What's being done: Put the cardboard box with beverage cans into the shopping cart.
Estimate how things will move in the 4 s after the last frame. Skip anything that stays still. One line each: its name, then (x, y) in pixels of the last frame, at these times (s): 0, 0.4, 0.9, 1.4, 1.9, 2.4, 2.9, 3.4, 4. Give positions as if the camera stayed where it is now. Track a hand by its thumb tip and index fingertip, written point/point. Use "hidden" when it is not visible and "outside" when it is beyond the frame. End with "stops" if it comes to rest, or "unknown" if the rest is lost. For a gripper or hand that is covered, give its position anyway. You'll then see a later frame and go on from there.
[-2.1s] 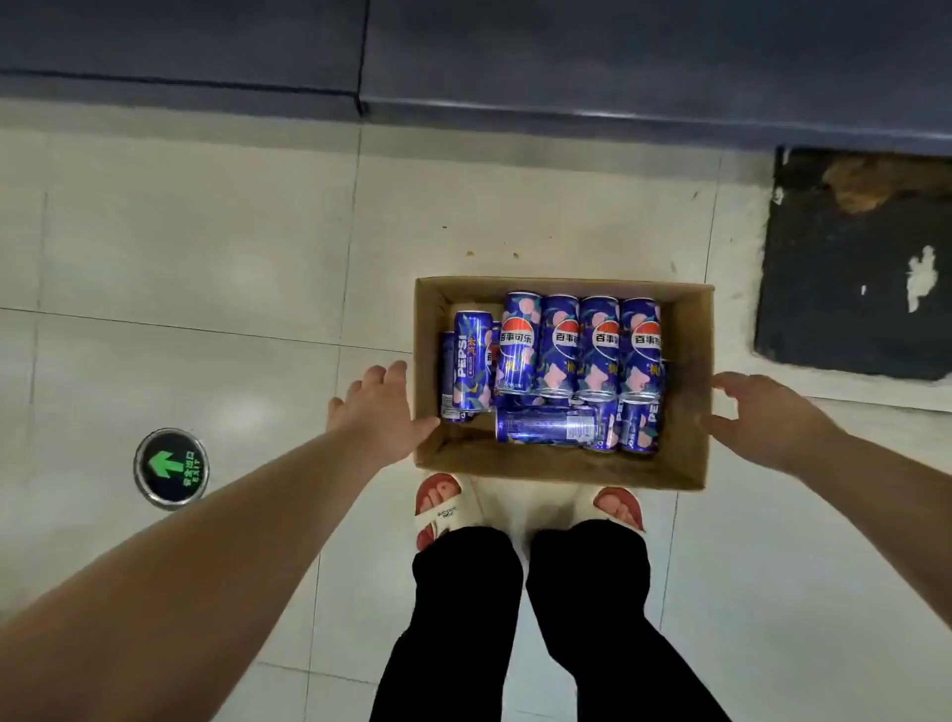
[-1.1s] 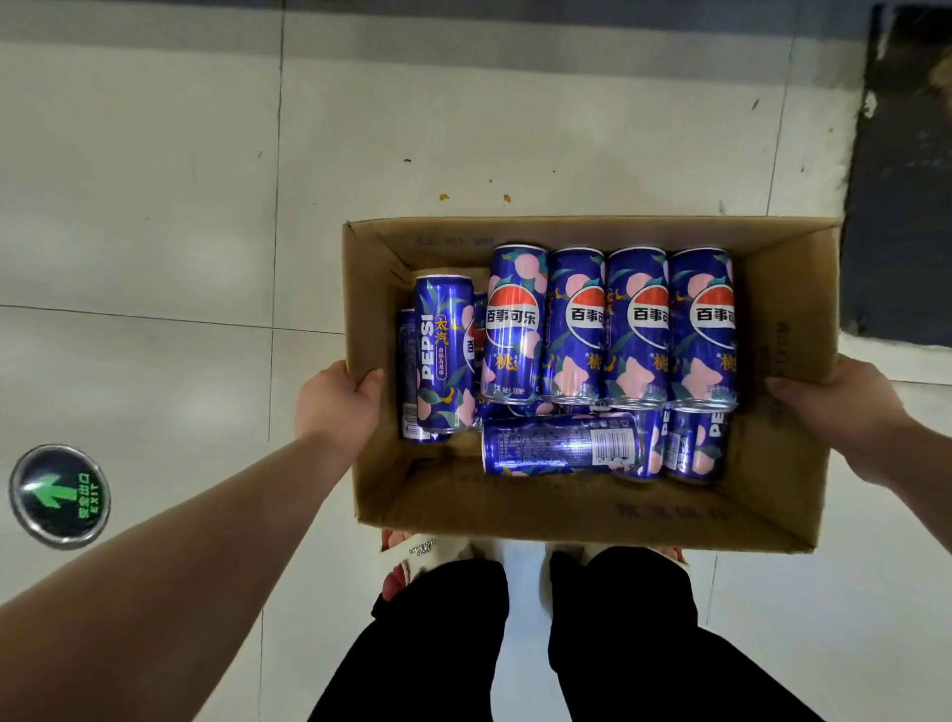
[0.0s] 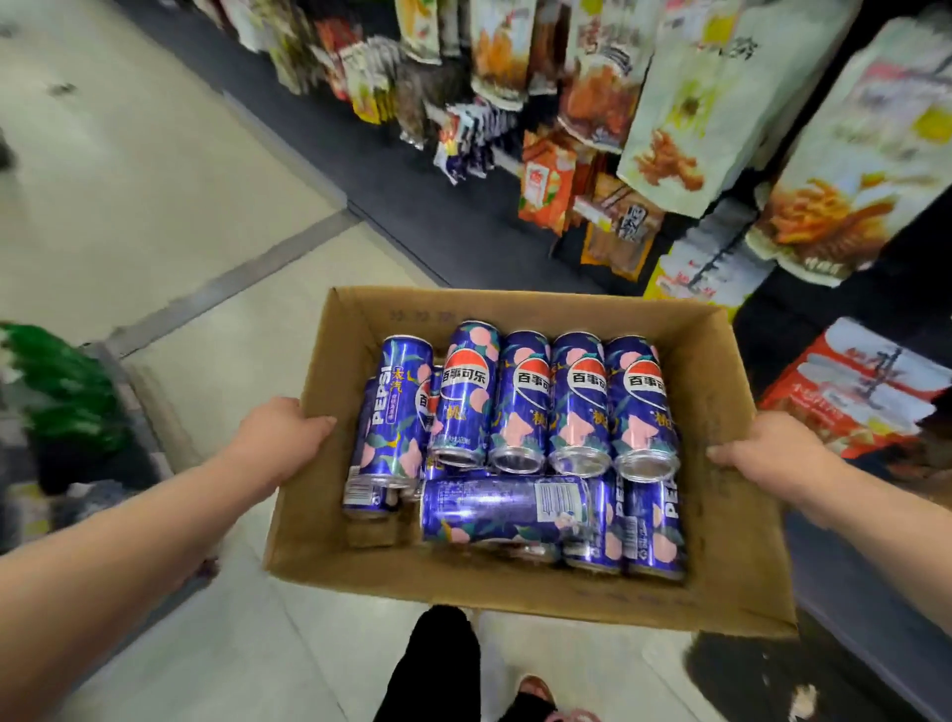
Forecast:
open cardboard box: (531, 454) (396, 562) outside hidden hidden hidden outside outside outside
blue peach Pepsi can: (641, 406) (488, 444) outside hidden hidden hidden outside outside outside
blue peach Pepsi can: (579, 403) (419, 465) outside hidden hidden outside outside outside outside
blue peach Pepsi can: (521, 402) (352, 486) outside hidden hidden outside outside outside outside
blue peach Pepsi can: (466, 393) (272, 519) outside hidden hidden outside outside outside outside
left hand: (332, 413)/(314, 424) (68, 677)/(55, 692) unknown
right hand: (701, 452)/(720, 455) (581, 438)/(608, 438) outside outside outside outside outside outside outside

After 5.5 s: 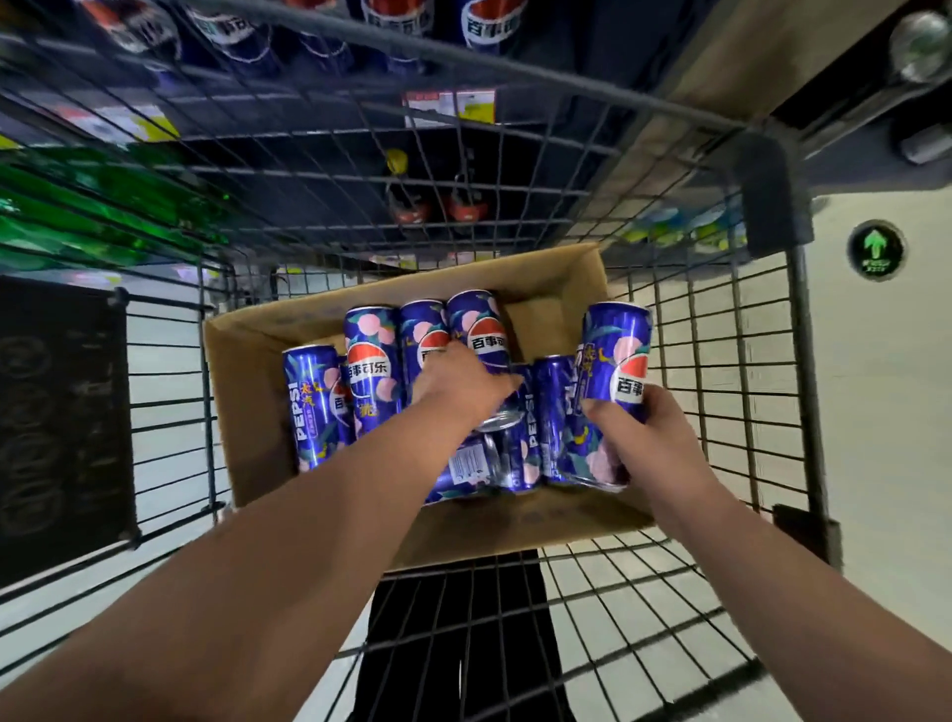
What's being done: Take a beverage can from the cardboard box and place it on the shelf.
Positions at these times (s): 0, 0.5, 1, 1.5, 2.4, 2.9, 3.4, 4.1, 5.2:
blue peach Pepsi can: (610, 393) (618, 406) (748, 323) hidden hidden hidden hidden hidden hidden
blue peach Pepsi can: (483, 354) (492, 349) (294, 322) hidden hidden hidden hidden hidden hidden
left hand: (519, 375)/(464, 357) (525, 358)/(478, 360) (409, 348)/(336, 326) unknown
right hand: (581, 401)/(600, 386) (592, 413)/(607, 396) (647, 348)/(692, 292) unknown

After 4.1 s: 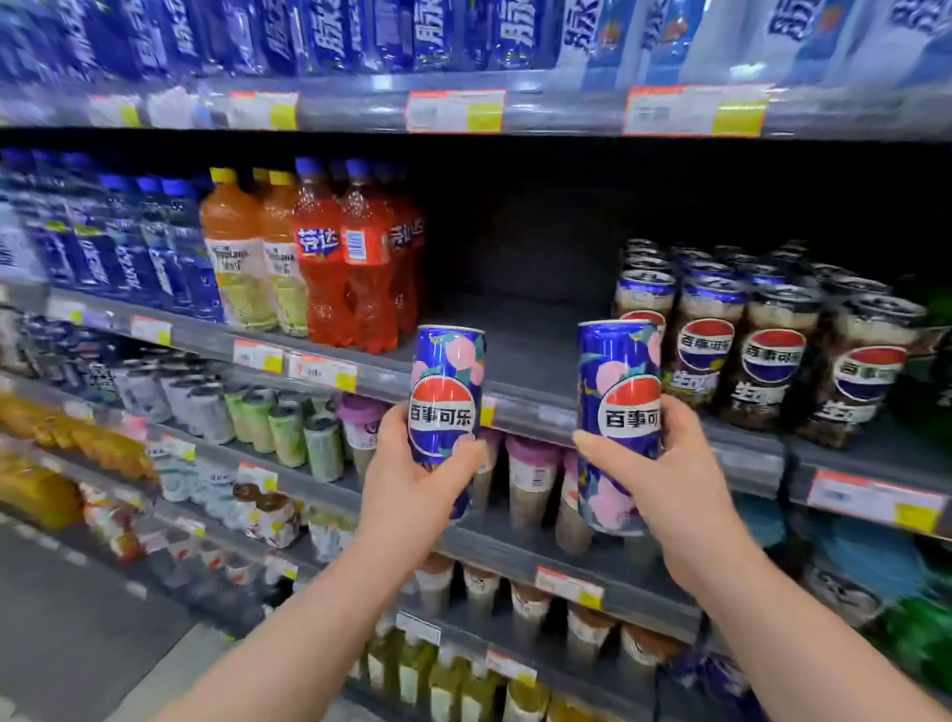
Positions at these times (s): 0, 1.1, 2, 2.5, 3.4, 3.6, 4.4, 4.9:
blue peach Pepsi can: (619, 424) (485, 271) (472, 270) (472, 270) (472, 270) (472, 270) (472, 270) hidden
blue peach Pepsi can: (445, 418) (412, 295) (465, 276) (508, 282) (513, 280) (510, 281) (471, 269) hidden
left hand: (482, 441)/(444, 406) (436, 325)/(412, 293) (489, 309)/(464, 271) (528, 313)/(504, 281) (474, 331)/(464, 305) (483, 329)/(464, 305) (495, 348)/(503, 306) (681, 707)/(739, 626)
right hand: (573, 440)/(620, 393) (466, 278)/(497, 277) (524, 292)/(545, 279) (524, 303)/(540, 294) (496, 308)/(521, 290) (493, 307)/(519, 290) (496, 351)/(530, 315) outside

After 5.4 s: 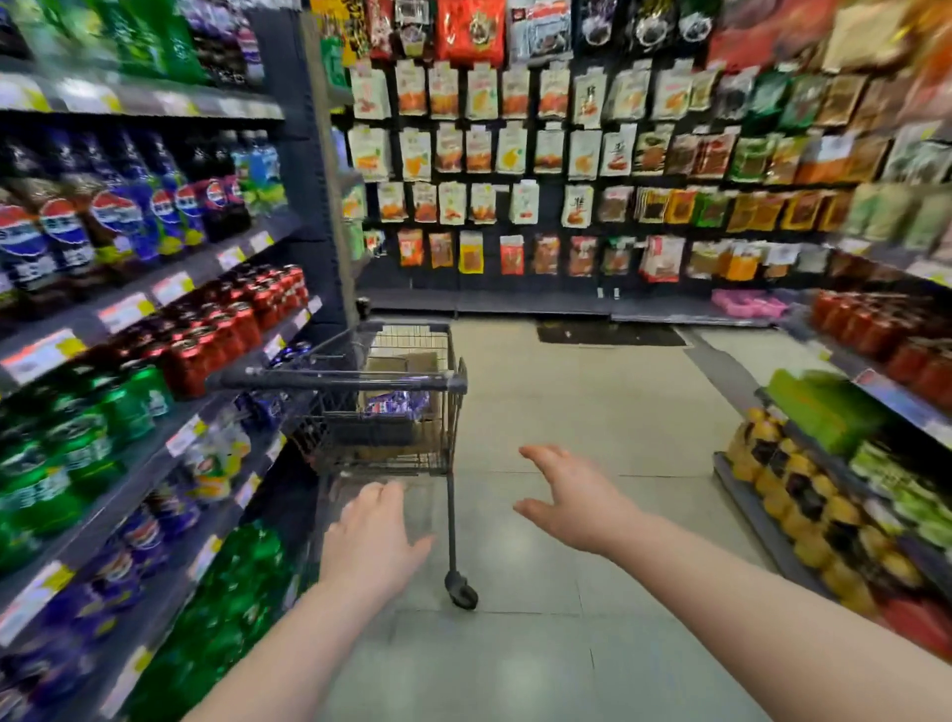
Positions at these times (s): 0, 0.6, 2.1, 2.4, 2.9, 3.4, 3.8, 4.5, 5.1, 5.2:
blue peach Pepsi can: hidden hidden (390, 395) (390, 395) (390, 395) (391, 396) (396, 376) (383, 330) (387, 267) (393, 267)
blue peach Pepsi can: hidden hidden (386, 410) (386, 410) (386, 410) (385, 408) (389, 408) (378, 350) (393, 280) (406, 276)
left hand: (437, 527)/(403, 478) (495, 342)/(474, 325) (409, 327)/(388, 330) (394, 350)/(374, 357) (396, 387)/(379, 401) (392, 401)/(374, 417) (394, 400)/(377, 420) (385, 340)/(379, 354) (396, 281)/(390, 280) (411, 274)/(400, 281)
right hand: (511, 496)/(518, 440) (547, 357)/(553, 333) (439, 293)/(426, 288) (406, 324)/(394, 324) (393, 382)/(384, 385) (392, 403)/(385, 405) (397, 384)/(389, 382) (385, 340)/(374, 334) (386, 278)/(374, 270) (394, 276)/(375, 269)

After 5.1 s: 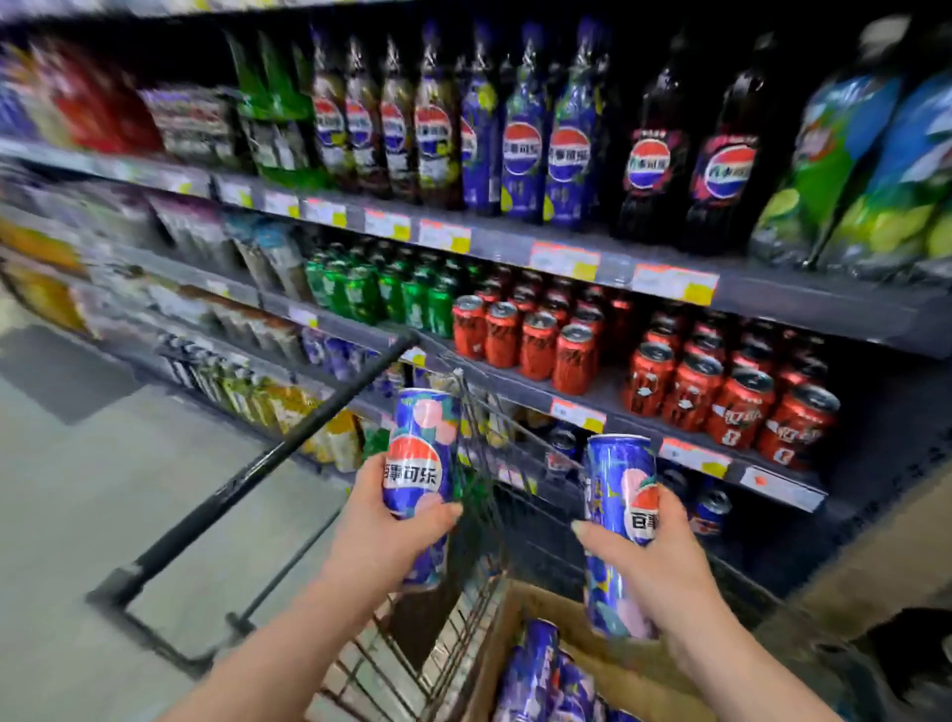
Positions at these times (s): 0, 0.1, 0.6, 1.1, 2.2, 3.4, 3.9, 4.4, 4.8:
blue peach Pepsi can: (622, 534) (539, 524) (98, 464) (57, 272) (19, 142) (175, 111) (181, 111) (179, 110) (152, 99)
blue peach Pepsi can: (418, 485) (327, 479) outside outside outside (121, 124) (130, 124) (138, 126) (156, 125)
left hand: (464, 518)/(422, 479) (366, 510)/(340, 471) outside outside (9, 169)/(0, 155) (124, 131)/(124, 113) (131, 129)/(134, 113) (139, 132)/(140, 115) (157, 134)/(155, 113)
right hand: (572, 531)/(614, 498) (499, 518)/(546, 474) (110, 459)/(200, 395) (61, 278)/(120, 245) (47, 158)/(69, 143) (204, 136)/(222, 123) (212, 144)/(229, 135) (212, 143)/(230, 134) (202, 116)/(223, 109)

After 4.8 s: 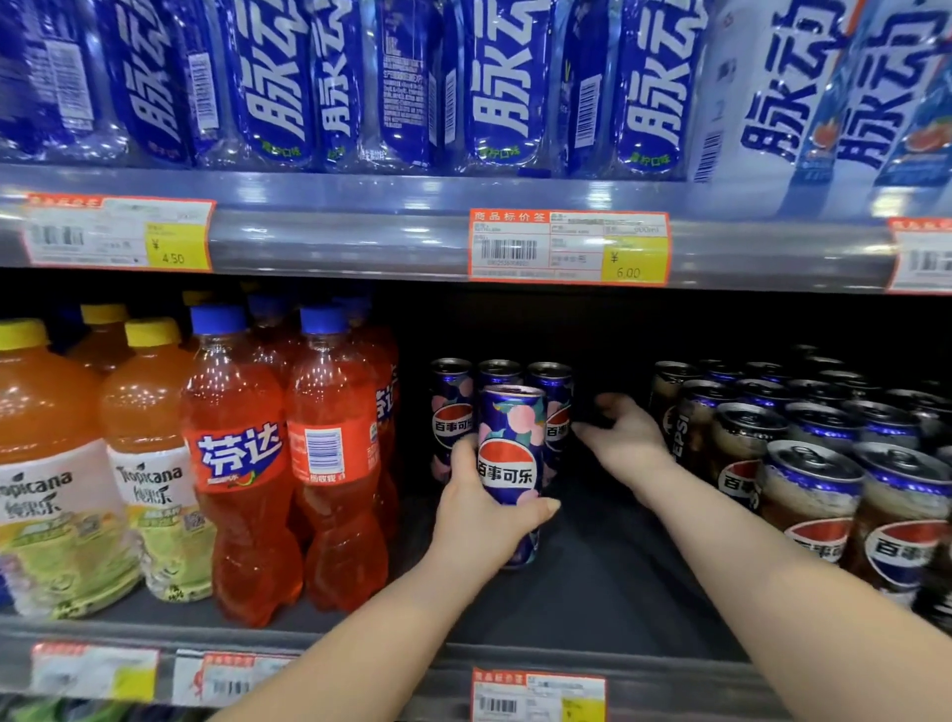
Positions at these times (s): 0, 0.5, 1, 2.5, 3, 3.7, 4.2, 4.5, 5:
blue peach Pepsi can: (509, 473) (556, 458) (599, 437) (597, 430) (597, 430) hidden hidden hidden hidden
left hand: (554, 507)/(496, 438) (598, 521)/(523, 430) (551, 575)/(513, 514) (552, 555)/(520, 505) outside unknown
right hand: (571, 420)/(595, 395) (520, 456)/(564, 407) (577, 421)/(612, 381) (577, 475)/(602, 436) outside unknown

